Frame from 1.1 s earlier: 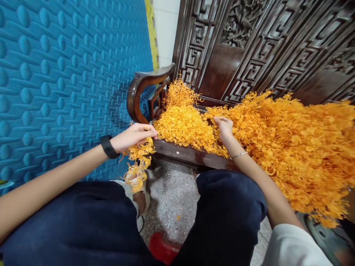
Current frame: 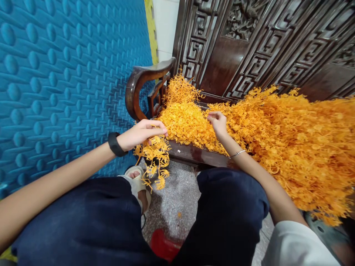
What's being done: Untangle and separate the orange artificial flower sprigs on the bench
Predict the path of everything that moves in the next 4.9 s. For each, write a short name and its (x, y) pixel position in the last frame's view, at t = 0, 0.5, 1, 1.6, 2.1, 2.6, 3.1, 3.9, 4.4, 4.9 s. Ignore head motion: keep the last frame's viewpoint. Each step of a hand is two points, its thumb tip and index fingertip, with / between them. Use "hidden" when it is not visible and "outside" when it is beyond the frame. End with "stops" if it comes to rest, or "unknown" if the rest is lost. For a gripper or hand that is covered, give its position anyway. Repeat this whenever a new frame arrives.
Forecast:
orange artificial flower sprig: (154, 157) (155, 157) (160, 153) (170, 149) (164, 151) (167, 149) (162, 145) (169, 142) (170, 148) (170, 146)
left hand: (168, 130)/(167, 136) (169, 129)/(168, 135) (167, 123)/(167, 127) (171, 133)/(168, 130) (171, 133)/(170, 135) (173, 127)/(171, 131) (172, 123)/(170, 126) (177, 125)/(175, 127) (180, 137)/(173, 128) (173, 129)/(170, 137)
right hand: (208, 118)/(209, 115) (203, 114)/(203, 111) (170, 150)/(167, 141) (173, 128)/(178, 125) (172, 130)/(178, 127) (178, 121)/(182, 118) (209, 104)/(213, 103) (183, 124)/(180, 121) (175, 129)/(178, 126) (171, 131)/(174, 124)

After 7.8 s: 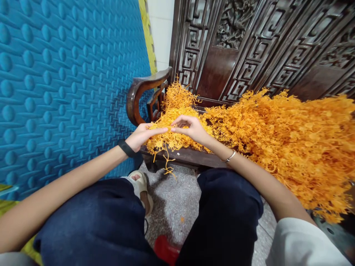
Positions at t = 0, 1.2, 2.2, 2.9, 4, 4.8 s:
orange artificial flower sprig: (164, 145) (161, 148) (153, 154) (157, 151) (151, 157) (161, 155)
left hand: (169, 131)/(162, 134) (166, 126)/(162, 130) (164, 136)/(165, 137) (169, 132)/(166, 131) (168, 125)/(160, 137) (180, 142)/(172, 144)
right hand: (171, 131)/(173, 128) (166, 134)/(170, 131) (200, 114)/(203, 113) (179, 131)/(175, 128) (206, 108)/(209, 111) (175, 137)/(171, 128)

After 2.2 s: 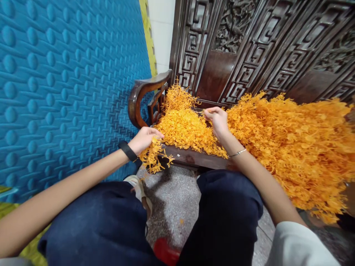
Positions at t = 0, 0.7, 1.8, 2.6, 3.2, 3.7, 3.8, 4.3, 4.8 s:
orange artificial flower sprig: (154, 155) (158, 152) (152, 158) (162, 156) (164, 150) (169, 149) (171, 149) (162, 155) (166, 151)
left hand: (165, 137)/(166, 138) (170, 133)/(167, 133) (169, 127)/(161, 139) (181, 143)/(172, 146) (177, 129)/(172, 135) (179, 123)/(176, 129) (179, 122)/(177, 128) (177, 134)/(173, 140) (179, 141)/(175, 132)
right hand: (200, 116)/(203, 115) (180, 132)/(175, 129) (206, 109)/(209, 112) (176, 139)/(173, 129) (178, 120)/(186, 120) (183, 114)/(190, 115) (182, 113)/(189, 114) (202, 119)/(204, 116) (196, 121)/(198, 111)

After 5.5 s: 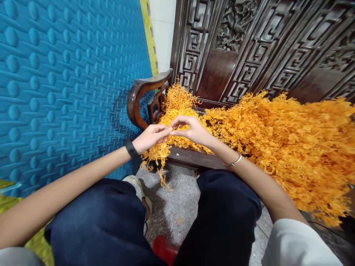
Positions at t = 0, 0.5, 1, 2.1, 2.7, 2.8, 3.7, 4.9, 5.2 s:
orange artificial flower sprig: (157, 154) (159, 151) (162, 154) (167, 144) (161, 150) (161, 150) (162, 149) (173, 147) (166, 153)
left hand: (175, 130)/(170, 137) (175, 127)/(174, 133) (177, 127)/(176, 132) (179, 129)/(171, 125) (174, 122)/(174, 130) (173, 121)/(172, 129) (169, 124)/(170, 131) (172, 132)/(169, 133) (173, 134)/(170, 137)
right hand: (169, 134)/(171, 131) (180, 120)/(187, 115) unknown

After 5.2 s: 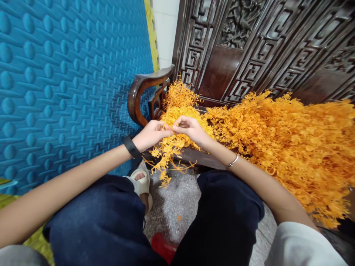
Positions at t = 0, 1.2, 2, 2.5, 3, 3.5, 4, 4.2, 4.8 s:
orange artificial flower sprig: (168, 152) (180, 132) (170, 145) (170, 138) (166, 143) (168, 143) (164, 148) (166, 146) (173, 140)
left hand: (175, 133)/(172, 136) (180, 119)/(178, 123) (179, 124)/(179, 131) (173, 120)/(172, 125) (177, 135)/(164, 124) (176, 126)/(176, 132) (176, 124)/(174, 133) (174, 122)/(173, 132) (172, 119)/(170, 125)
right hand: (170, 129)/(175, 128) (183, 107)/(185, 107) (200, 117)/(202, 115) (182, 124)/(177, 118) (170, 129)/(177, 125) (176, 120)/(176, 114) (174, 118)/(180, 117) (175, 116)/(178, 115) (174, 110)/(173, 108)

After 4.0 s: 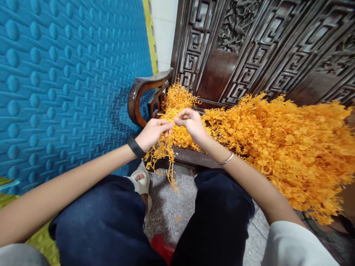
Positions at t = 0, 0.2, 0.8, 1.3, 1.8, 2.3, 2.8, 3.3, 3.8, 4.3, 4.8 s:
orange artificial flower sprig: (163, 148) (165, 146) (172, 141) (164, 149) (165, 148) (162, 150) (158, 150) (171, 137) (165, 157) (161, 144) (155, 149)
left hand: (174, 124)/(173, 134) (173, 124)/(172, 132) (171, 120)/(169, 126) (176, 125)/(176, 133) (174, 124)/(176, 129) (170, 125)/(172, 129) (167, 121)/(169, 129) (151, 113)/(157, 125) (181, 145)/(175, 147) (177, 125)/(171, 135) (176, 126)/(171, 139)
right hand: (173, 119)/(178, 118) (173, 117)/(177, 116) (172, 111)/(172, 110) (200, 120)/(201, 119) (196, 116)/(199, 112) (173, 135)/(173, 136) (167, 130)/(167, 130) (196, 109)/(191, 113) (177, 133)/(176, 123) (180, 122)/(192, 116) (205, 114)/(209, 110)

